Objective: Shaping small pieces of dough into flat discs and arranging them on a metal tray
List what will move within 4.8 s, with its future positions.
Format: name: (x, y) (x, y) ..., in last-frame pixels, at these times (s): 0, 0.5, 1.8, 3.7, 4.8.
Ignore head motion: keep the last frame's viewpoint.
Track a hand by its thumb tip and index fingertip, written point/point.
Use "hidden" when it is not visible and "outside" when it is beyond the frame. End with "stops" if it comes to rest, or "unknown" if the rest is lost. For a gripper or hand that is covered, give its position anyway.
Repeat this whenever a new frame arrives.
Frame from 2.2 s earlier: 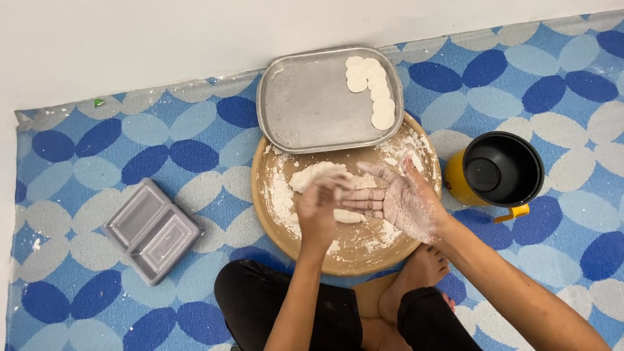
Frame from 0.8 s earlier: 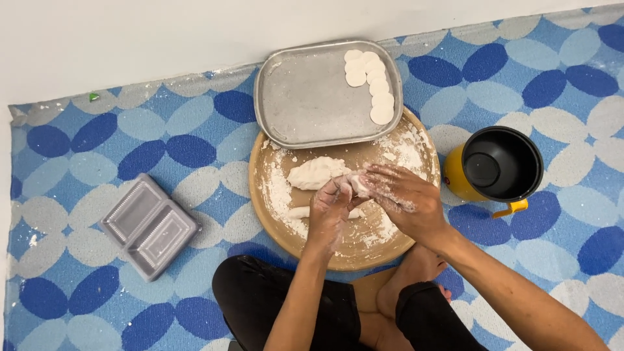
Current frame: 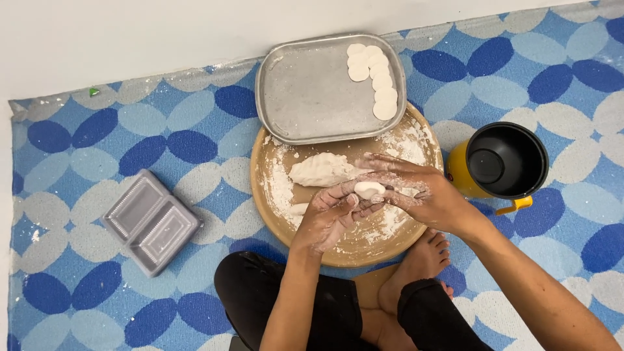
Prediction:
small white dough piece: (369, 188) (353, 188) (374, 196) (351, 205) hidden
left hand: (353, 197)/(366, 182) (365, 195)/(363, 191) (363, 200)/(368, 202) (318, 175)/(355, 163) (321, 175)/(362, 153)
right hand: (383, 200)/(371, 180) (373, 211)/(361, 186) (385, 200)/(378, 186) (355, 216)/(346, 189) (348, 213)/(335, 149)

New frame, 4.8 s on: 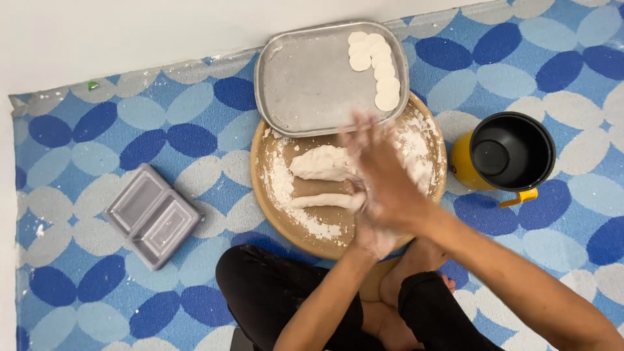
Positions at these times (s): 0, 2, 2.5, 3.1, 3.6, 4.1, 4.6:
left hand: (319, 170)/(361, 146) (311, 172)/(353, 147) (354, 199)/(355, 168) (307, 166)/(350, 154) (304, 173)/(347, 140) (313, 169)/(356, 143) (327, 177)/(373, 156)
right hand: (347, 209)/(332, 143) (337, 219)/(324, 149) (308, 235)/(312, 173) (323, 255)/(301, 164) (350, 210)/(326, 142) (335, 214)/(333, 147) (329, 251)/(321, 199)

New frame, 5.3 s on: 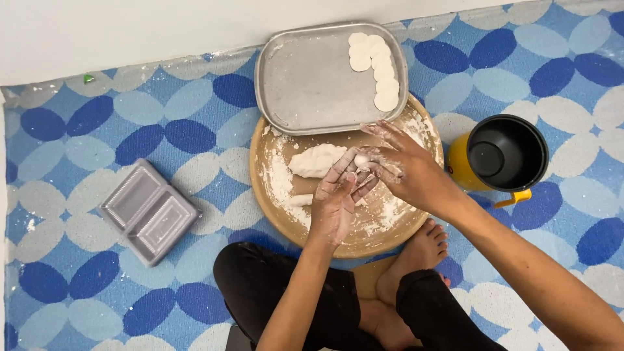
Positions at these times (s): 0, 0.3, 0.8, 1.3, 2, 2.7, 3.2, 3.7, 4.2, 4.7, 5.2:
small white dough piece: (362, 161) (365, 162) (370, 167) (368, 169) (362, 165) (375, 170) (370, 169) (369, 170) (376, 178) (375, 172) (370, 168)
left hand: (352, 176)/(353, 151) (361, 174)/(357, 157) (372, 177)/(363, 159) (368, 179)/(360, 164) (370, 180)/(353, 156) (380, 187)/(348, 155) (375, 181)/(358, 162) (375, 181)/(351, 150) (382, 187)/(350, 150) (372, 184)/(344, 159) (364, 174)/(343, 155)
right hand: (368, 172)/(365, 153) (376, 171)/(369, 158) (384, 179)/(379, 160) (380, 183)/(377, 158) (378, 175)/(376, 149) (380, 171)/(368, 156) (390, 167)/(377, 147) (377, 178)/(371, 161) (362, 178)/(362, 166) (372, 173)/(373, 168) (379, 181)/(378, 158)

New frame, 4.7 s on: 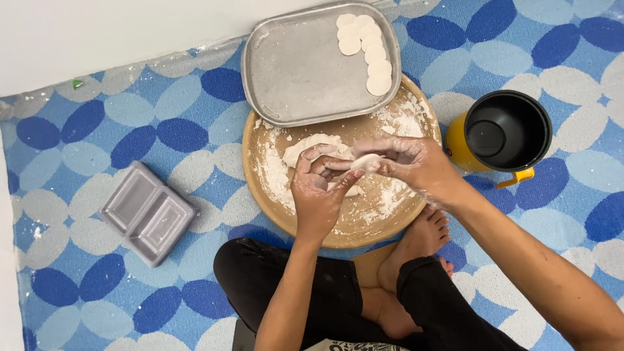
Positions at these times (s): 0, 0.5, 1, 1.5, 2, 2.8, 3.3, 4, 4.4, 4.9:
left hand: (363, 174)/(333, 149) (354, 164)/(331, 145) (350, 161)/(329, 138) (362, 169)/(330, 140) (366, 172)/(335, 146) (364, 172)/(357, 162) (375, 177)/(367, 169) (361, 168)/(362, 160) (348, 161)/(351, 157) (354, 161)/(350, 153)
right hand: (362, 164)/(364, 157) (370, 171)/(369, 146) (371, 175)/(380, 165) (376, 169)/(387, 150) (372, 168)/(364, 147) (369, 168)/(362, 136) (378, 159)/(371, 133) (376, 163)/(378, 152) (375, 163)/(374, 145) (373, 170)/(378, 152)

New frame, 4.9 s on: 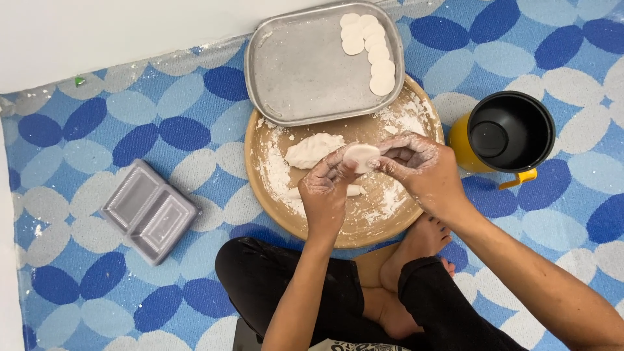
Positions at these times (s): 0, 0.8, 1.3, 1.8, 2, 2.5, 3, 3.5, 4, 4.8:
small white dough piece: (362, 158) (356, 158) (365, 159) (366, 166) (370, 167) (373, 170) (361, 166) (364, 169) (370, 170) (374, 158)
left hand: (357, 160)/(353, 152) (346, 165)/(346, 142) (362, 169)/(354, 157) (355, 167)/(354, 160) (360, 170)/(359, 157) (360, 169)/(359, 165) (360, 165)/(346, 145) (358, 163)/(341, 141) (380, 183)/(347, 133) (364, 172)/(349, 147)

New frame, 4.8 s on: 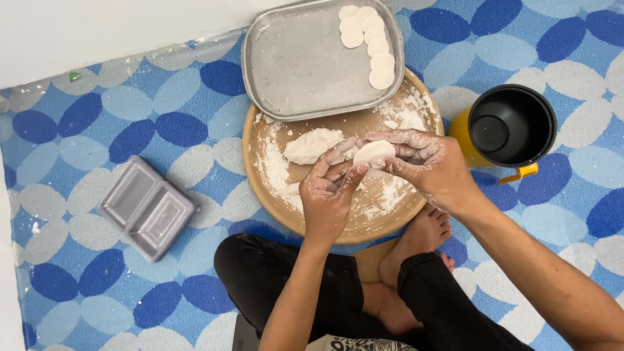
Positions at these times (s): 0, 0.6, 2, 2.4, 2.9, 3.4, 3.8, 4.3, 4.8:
small white dough piece: (374, 153) (367, 166) (368, 165) (372, 169) (358, 161) (362, 164) (362, 171) (359, 165) (367, 165)
left hand: (363, 167)/(349, 142) (361, 166)/(348, 151) (365, 166)/(346, 148) (366, 167)/(345, 148) (349, 157)/(341, 147) (361, 165)/(345, 140) (354, 163)/(347, 153) (342, 160)/(335, 139) (367, 169)/(341, 140)
right hand: (383, 169)/(379, 140) (386, 168)/(387, 151) (381, 165)/(383, 155) (379, 163)/(380, 155) (381, 167)/(381, 148) (377, 173)/(379, 152) (377, 175)/(378, 163) (379, 175)/(378, 152) (381, 162)/(384, 151)

